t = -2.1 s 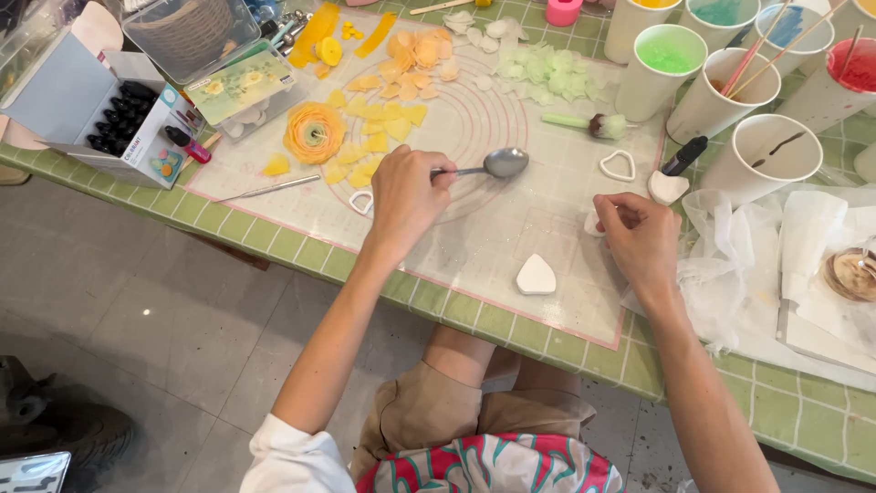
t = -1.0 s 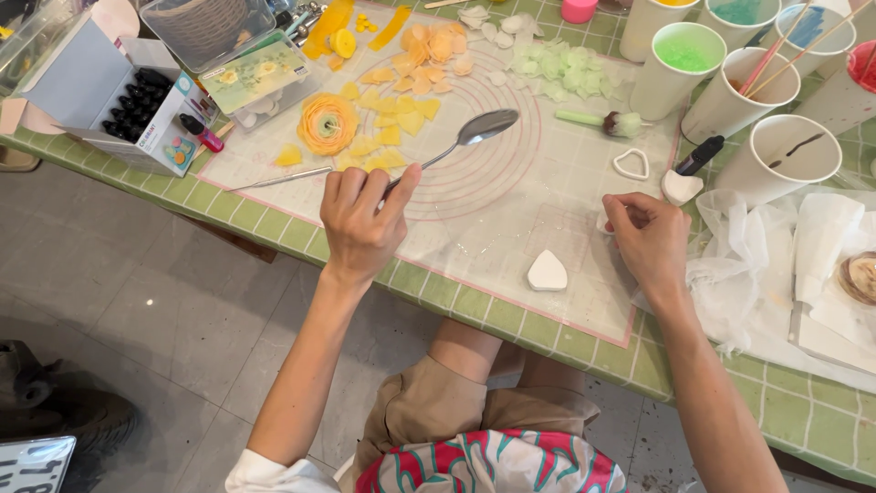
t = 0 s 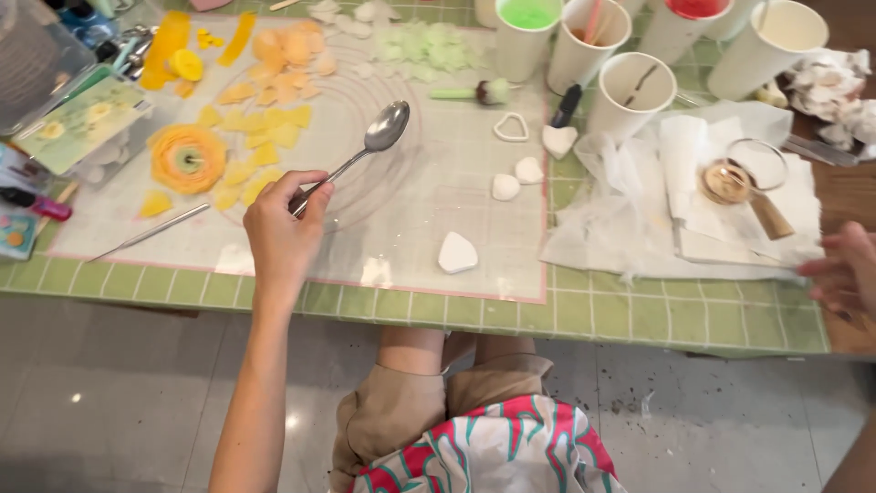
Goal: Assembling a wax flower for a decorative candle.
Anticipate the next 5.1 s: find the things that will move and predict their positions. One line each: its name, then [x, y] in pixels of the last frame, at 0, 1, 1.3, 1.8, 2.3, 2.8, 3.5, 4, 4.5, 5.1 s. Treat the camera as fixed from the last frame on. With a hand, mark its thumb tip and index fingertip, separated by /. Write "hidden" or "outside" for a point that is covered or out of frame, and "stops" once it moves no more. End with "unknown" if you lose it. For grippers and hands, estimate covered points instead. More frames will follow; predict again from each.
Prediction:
metal spoon: [364, 151] [325, 166] [320, 170] [320, 171] [319, 173] [302, 171] [300, 178] [392, 209] [385, 197] [381, 192]
glass cup with wooden handle: [742, 175] [572, 112] [457, 114] [412, 126] [410, 126] [383, 127] [405, 112] [439, 106] [483, 105] [502, 111]
left hand: [327, 188]/[320, 176] [292, 206]/[283, 196] [287, 210]/[279, 200] [287, 210]/[281, 200] [285, 210]/[280, 201] [270, 213]/[264, 203] [270, 218]/[262, 208] [354, 227]/[353, 221] [349, 219]/[349, 214] [341, 216]/[337, 204]
right hand: [846, 234]/[811, 249] [652, 137]/[620, 156] [515, 139]/[505, 156] [472, 145]/[467, 155] [470, 144]/[467, 156] [442, 143]/[441, 153] [462, 126]/[460, 137] [497, 116]/[487, 139] [545, 121]/[526, 145] [563, 131]/[539, 153]

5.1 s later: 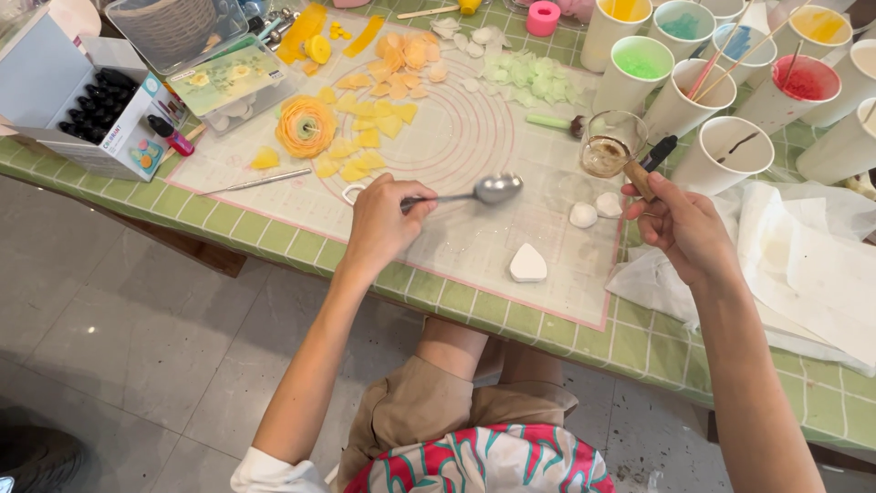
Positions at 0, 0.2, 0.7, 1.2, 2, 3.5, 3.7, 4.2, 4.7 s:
metal spoon: [474, 196] [481, 217] [503, 225] [488, 197] [480, 163] [442, 126] [441, 121] [467, 177] [423, 144]
glass cup with wooden handle: [610, 145] [609, 148] [603, 151] [598, 152] [596, 153] [586, 152] stops
left hand: [433, 208]/[432, 198] [436, 223]/[437, 211] [459, 228]/[461, 219] [449, 202]/[450, 196] [448, 167]/[448, 164] [405, 151]/[412, 140] [406, 141]/[412, 129] [427, 182]/[426, 178] [395, 156]/[394, 152]
right hand: [656, 177]/[625, 193] [655, 179]/[624, 196] [647, 182]/[616, 199] [643, 180]/[611, 198] [638, 183]/[608, 200] [626, 184]/[598, 200] stops

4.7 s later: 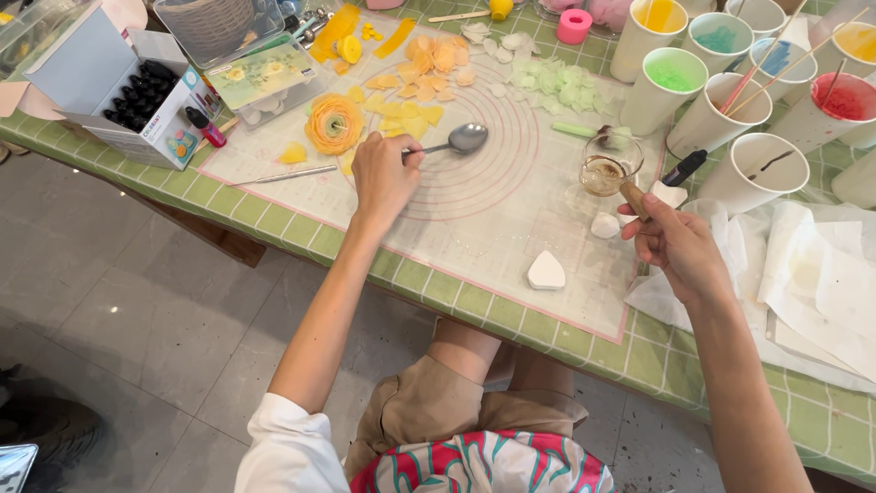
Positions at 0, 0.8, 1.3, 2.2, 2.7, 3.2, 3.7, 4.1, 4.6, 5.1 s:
metal spoon: [448, 145] [441, 157] [428, 150] [436, 144] [418, 171] [440, 199] [436, 216] [418, 187] [475, 210] [431, 220]
glass cup with wooden handle: [609, 163] [564, 148] [570, 151] [579, 156] [587, 155] [586, 158] [585, 160] [590, 160] [597, 162] [602, 161]
left hand: [419, 155]/[418, 152] [410, 168]/[410, 162] [402, 160]/[400, 158] [406, 151]/[406, 148] [388, 189]/[385, 181] [398, 216]/[396, 206] [392, 227]/[391, 217] [385, 201]/[382, 194] [435, 215]/[434, 208] [386, 219]/[388, 205]
right hand: [651, 197]/[621, 213] [604, 178]/[582, 195] [611, 180]/[587, 197] [622, 188]/[596, 204] [628, 188]/[602, 205] [630, 191]/[604, 206] [628, 193]/[601, 208] [632, 193]/[605, 208] [640, 195]/[612, 210] [646, 195]/[616, 209]

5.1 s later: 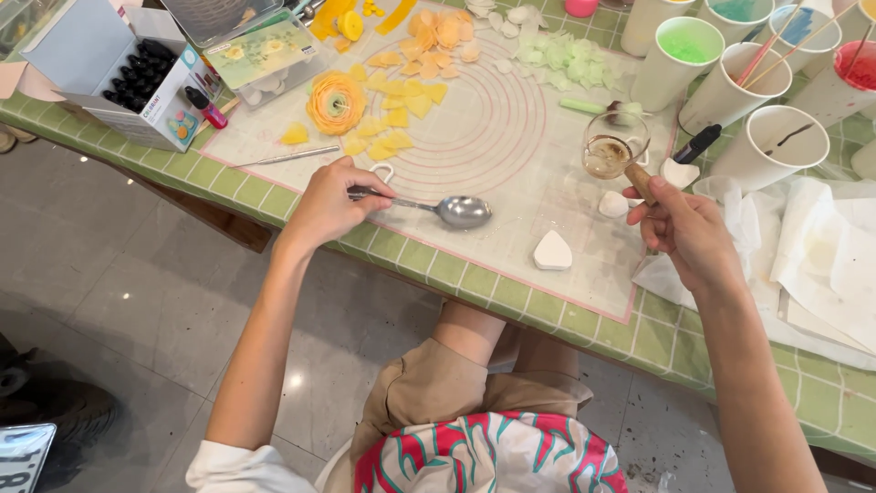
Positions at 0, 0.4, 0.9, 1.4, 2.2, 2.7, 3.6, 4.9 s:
metal spoon: [435, 208] [480, 187] [505, 201] [519, 197] [488, 153] [473, 162] [533, 216] [468, 173]
left hand: [389, 207]/[391, 193] [435, 183]/[436, 172] [461, 195]/[464, 184] [475, 197]/[477, 189] [449, 166]/[453, 162] [428, 182]/[441, 167] [496, 225]/[499, 220] [433, 185]/[431, 180]

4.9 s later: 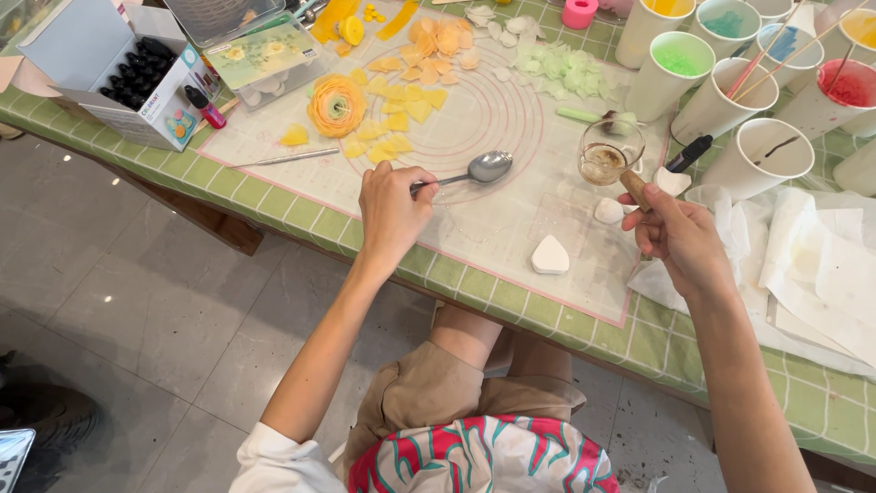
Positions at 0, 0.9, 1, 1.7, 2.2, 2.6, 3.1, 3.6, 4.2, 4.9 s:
metal spoon: [468, 175] [460, 148] [468, 141] [495, 155] [485, 141] [488, 144] [673, 220] [776, 296] [757, 300] [768, 306]
glass cup with wooden handle: [609, 152] [629, 150] [655, 151] [841, 247] [847, 271] [846, 269] [870, 271] stops
left hand: [434, 186]/[432, 181] [429, 169]/[428, 158] [433, 168]/[434, 143] [451, 171]/[463, 163] [458, 162]/[451, 159] [451, 162]/[448, 174] [636, 226]/[629, 231] [753, 303]/[731, 314] [688, 311]/[691, 307] [564, 286]/[547, 240]
right hand: [653, 187]/[623, 202] [673, 191]/[639, 205] [700, 197]/[662, 208] outside/[836, 302] outside/[835, 319] outside/[855, 332] outside outside outside/[871, 322] [599, 226]/[621, 213]

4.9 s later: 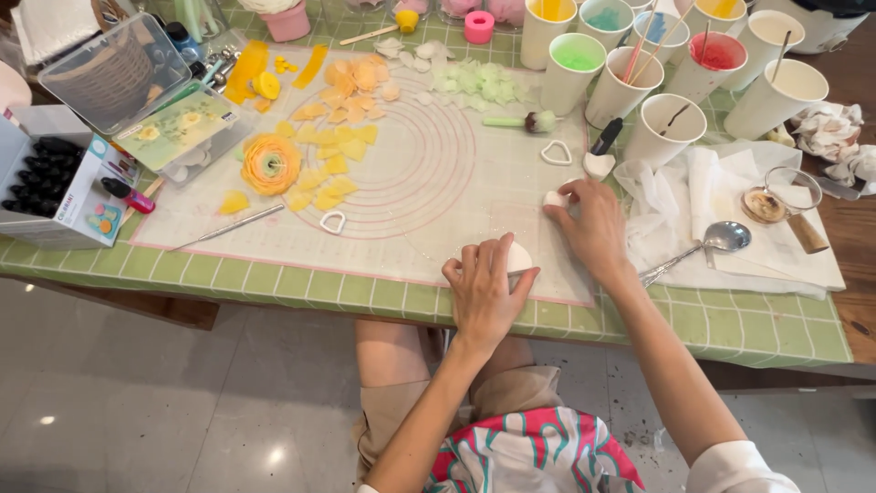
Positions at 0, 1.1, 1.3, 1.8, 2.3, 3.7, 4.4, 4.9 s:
white teardrop petal mold: [516, 259] [355, 247] [335, 237] [289, 232] [263, 212] stops
white heart-shaped petal mold: [598, 164] [598, 164] [592, 151] [605, 149] [372, 229] [291, 237] stops
white heart-shaped outline cutter: [556, 153] [556, 153] [556, 153] [556, 153] [556, 153] [516, 151] [267, 203] [268, 201]
small white petal mold: [568, 196] [575, 179] [575, 179] [575, 179] [575, 179] hidden [562, 143] [567, 157]
left hand: [534, 272]/[508, 235] [376, 259]/[339, 252] [355, 248]/[325, 233] [311, 235]/[282, 237] [286, 221]/[250, 196] [368, 189]/[357, 177] [252, 198]/[249, 194] [336, 206]/[327, 193]
right hand: [550, 210]/[565, 193] [633, 163]/[631, 161] [601, 156]/[609, 148] [615, 167]/[619, 165] [389, 241]/[386, 237] [523, 168]/[522, 161] [548, 155]/[557, 132] [557, 165]/[570, 147]

